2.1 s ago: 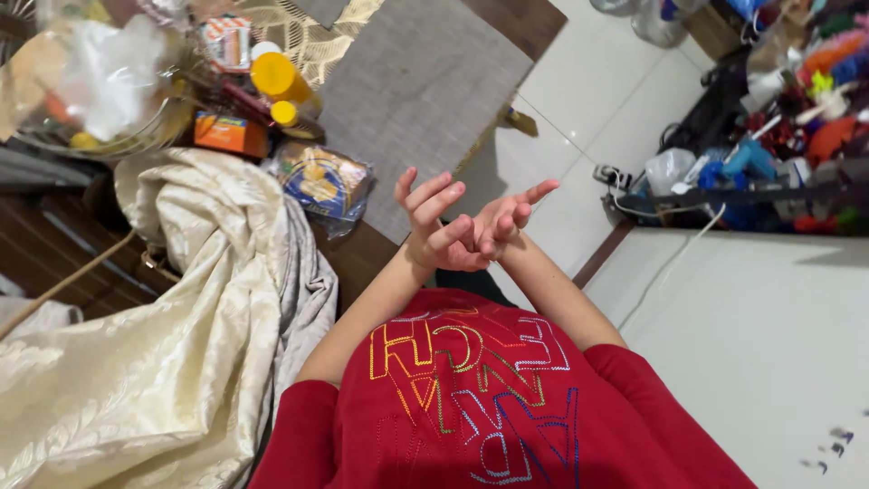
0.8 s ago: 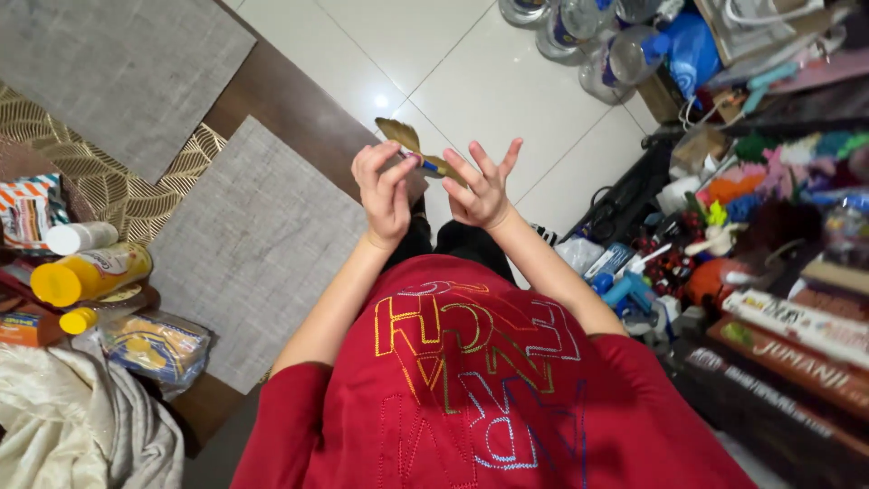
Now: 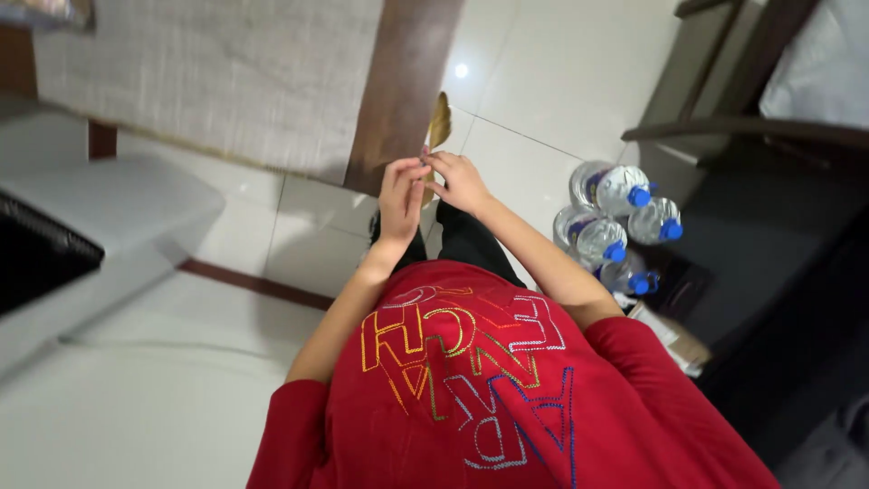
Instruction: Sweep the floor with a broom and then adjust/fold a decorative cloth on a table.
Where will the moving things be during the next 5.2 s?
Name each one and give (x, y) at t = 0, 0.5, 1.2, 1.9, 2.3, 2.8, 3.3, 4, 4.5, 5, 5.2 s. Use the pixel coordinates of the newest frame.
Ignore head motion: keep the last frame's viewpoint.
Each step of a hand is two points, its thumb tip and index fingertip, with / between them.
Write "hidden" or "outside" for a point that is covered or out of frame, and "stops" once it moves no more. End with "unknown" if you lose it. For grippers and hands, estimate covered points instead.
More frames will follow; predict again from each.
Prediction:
grass broom with wooden handle: (433, 141) (424, 187) (425, 226) (314, 298) (223, 268) (153, 226) (98, 220) (59, 174) (79, 138) (148, 166) (170, 179)
left hand: (420, 179)/(424, 169) (415, 216)/(419, 213) (412, 236)/(439, 220) (349, 291)/(358, 282) (292, 300)/(299, 291) (220, 251)/(225, 238) (135, 237)/(150, 223) (112, 183)/(117, 173) (132, 150)/(135, 143) (204, 184)/(210, 177) (224, 194)/(233, 188)
right hand: (426, 185)/(423, 159) (413, 190)/(414, 172) (427, 275)/(429, 259) (325, 318)/(328, 314) (278, 287)/(286, 274) (205, 255)/(221, 226) (148, 231)/(163, 208) (131, 180)/(134, 167) (135, 146)/(145, 142) (213, 192)/(203, 165) (229, 205)/(222, 178)

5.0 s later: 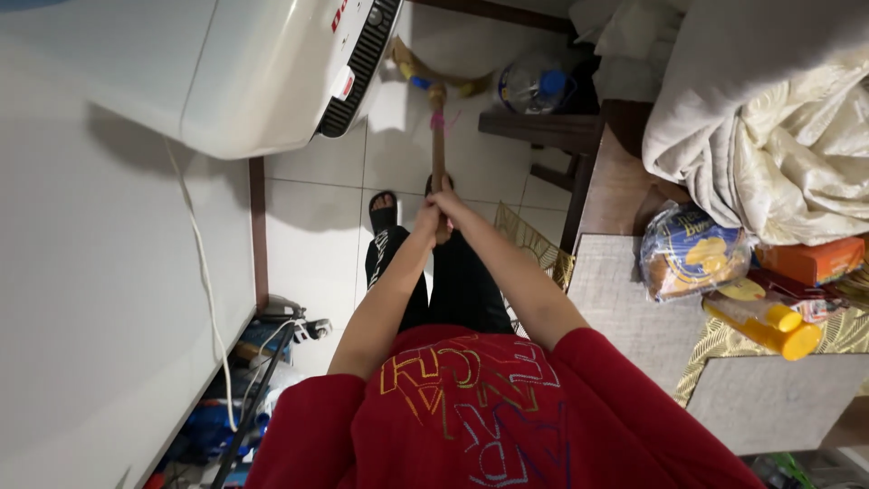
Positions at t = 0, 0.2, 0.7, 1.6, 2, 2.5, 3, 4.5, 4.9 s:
grass broom with wooden handle: (437, 121) (431, 151) (441, 113) (429, 166) (423, 167) (443, 63) (428, 150) (418, 207) (426, 148)
left hand: (440, 197)/(445, 197) (438, 225)/(444, 231) (444, 203)/(446, 198) (431, 239)/(430, 232) (417, 246)/(420, 237) (443, 140)/(445, 132) (424, 226)/(426, 222) (420, 273)/(422, 271) (433, 227)/(436, 226)
right hand: (427, 197)/(443, 169) (423, 226)/(438, 197) (429, 201)/(442, 170) (413, 240)/(428, 210) (407, 237)/(421, 216) (432, 133)/(448, 115) (414, 222)/(427, 190) (406, 267)/(422, 245) (421, 224)/(432, 197)

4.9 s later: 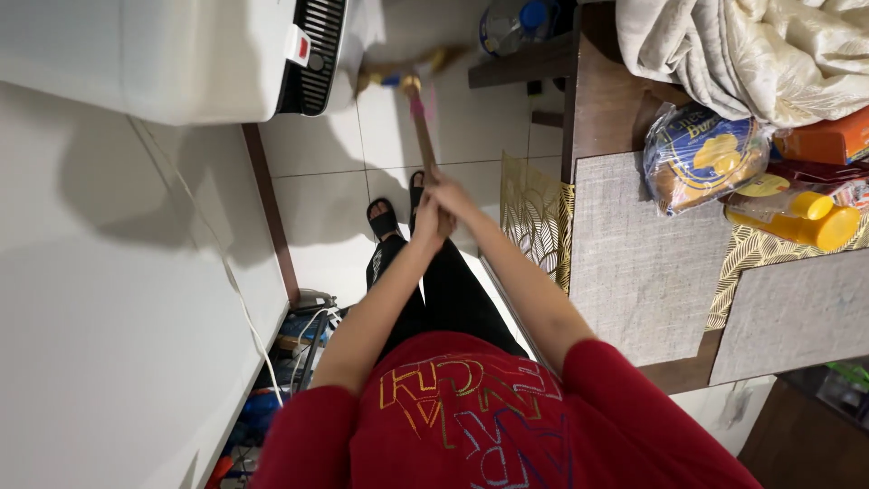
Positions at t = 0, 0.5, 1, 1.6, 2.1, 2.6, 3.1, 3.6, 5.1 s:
grass broom with wooden handle: (417, 110) (421, 151) (421, 112) (425, 146) (435, 59) outside (417, 23) (423, 75) (408, 124)
left hand: (438, 189)/(441, 187) (444, 224)/(439, 217) (444, 198)/(441, 187) (450, 213)/(451, 209) (455, 158)/(456, 155) (454, 59)/(445, 49) (453, 110)/(436, 106) (442, 183)/(418, 163) (417, 197)/(414, 188)
right hand: (427, 189)/(433, 160) (430, 223)/(437, 200) (430, 190)/(439, 164) (434, 213)/(441, 190) (442, 156)/(455, 125) (442, 52)/(438, 42) (442, 104)/(438, 93) (433, 167)/(428, 154) (409, 194)/(414, 179)

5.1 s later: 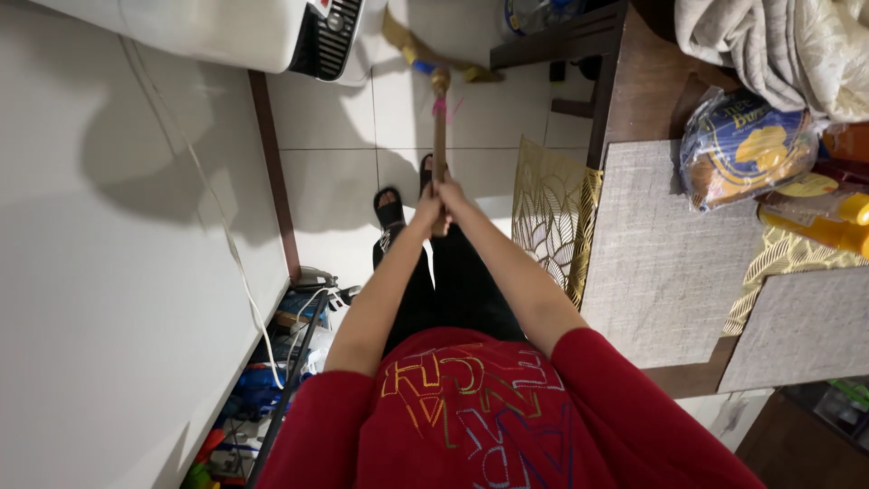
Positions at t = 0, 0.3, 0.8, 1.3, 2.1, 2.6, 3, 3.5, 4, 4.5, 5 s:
grass broom with wooden handle: (440, 107) (440, 169) (448, 106) (430, 184) (437, 129) (423, 200) (347, 212) (376, 204) (370, 206) (406, 188) (382, 172)
left hand: (445, 184)/(441, 175) (451, 244)/(448, 236) (447, 192)/(446, 176) (437, 259)/(438, 254) (442, 204)/(447, 204) (426, 278)/(427, 280) (351, 288)/(354, 293) (371, 270)/(377, 265) (353, 286)/(357, 284) (393, 256)/(397, 254) (357, 240)/(357, 242)
right hand: (434, 181)/(439, 166) (439, 235)/(446, 220) (437, 175)/(436, 165) (425, 250)/(431, 234) (434, 196)/(440, 180) (413, 264)/(417, 253) (338, 274)/(339, 273) (365, 252)/(360, 245) (346, 268)/(353, 254) (388, 238)/(386, 229) (351, 222)/(352, 213)

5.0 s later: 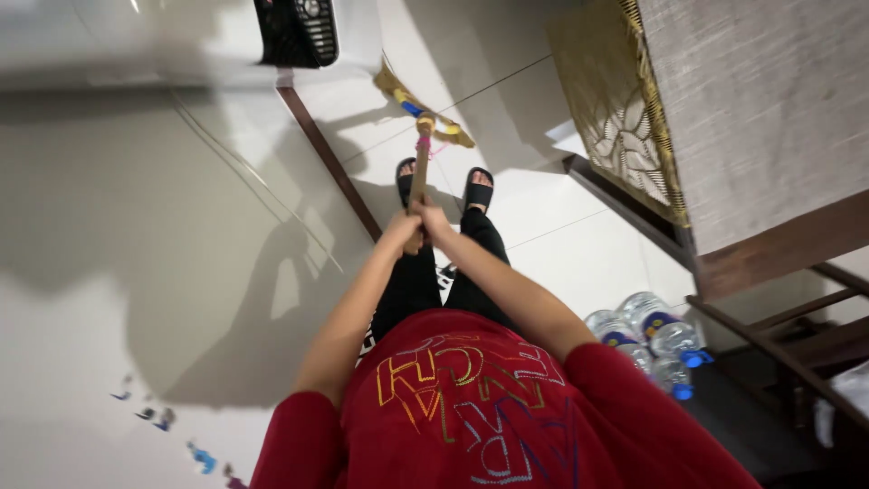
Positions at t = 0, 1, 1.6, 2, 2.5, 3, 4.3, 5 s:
grass broom with wooden handle: (424, 143) (418, 128) (478, 127) (419, 92) (477, 99) (441, 33) (478, 104) (521, 206)
left hand: (425, 215)/(427, 218) (410, 190)/(409, 198) (444, 198)/(445, 202) (406, 149)/(404, 157) (443, 161)/(441, 162) (410, 95)/(406, 97) (435, 139)/(427, 142) (464, 225)/(461, 227)
right hand: (414, 201)/(413, 193) (401, 174)/(398, 171) (441, 180)/(440, 175) (399, 134)/(394, 132) (445, 143)/(439, 137) (417, 71)/(405, 67) (442, 117)/(435, 113) (475, 207)/(473, 204)

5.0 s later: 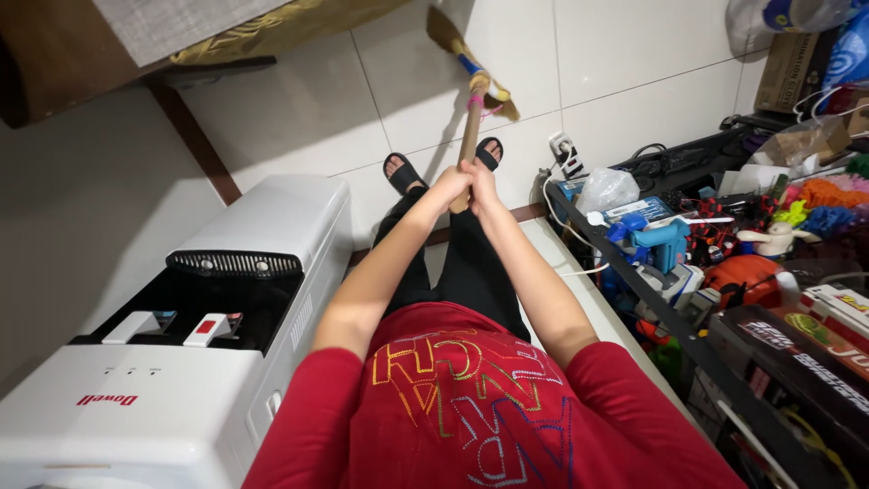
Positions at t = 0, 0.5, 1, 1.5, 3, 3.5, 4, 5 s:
grass broom with wooden handle: (477, 102) (401, 137) (488, 92) (528, 57) outside (572, 36) outside outside
left hand: (475, 177)/(479, 178) (417, 189)/(421, 196) (502, 154)/(505, 142) (519, 147)/(518, 148) (549, 103)/(547, 93) (562, 134)/(565, 128) outside outside
right hand: (463, 158)/(463, 153) (398, 182)/(395, 180) (485, 146)/(482, 147) (507, 129)/(509, 120) (539, 89)/(543, 79) (549, 126)/(548, 115) outside outside

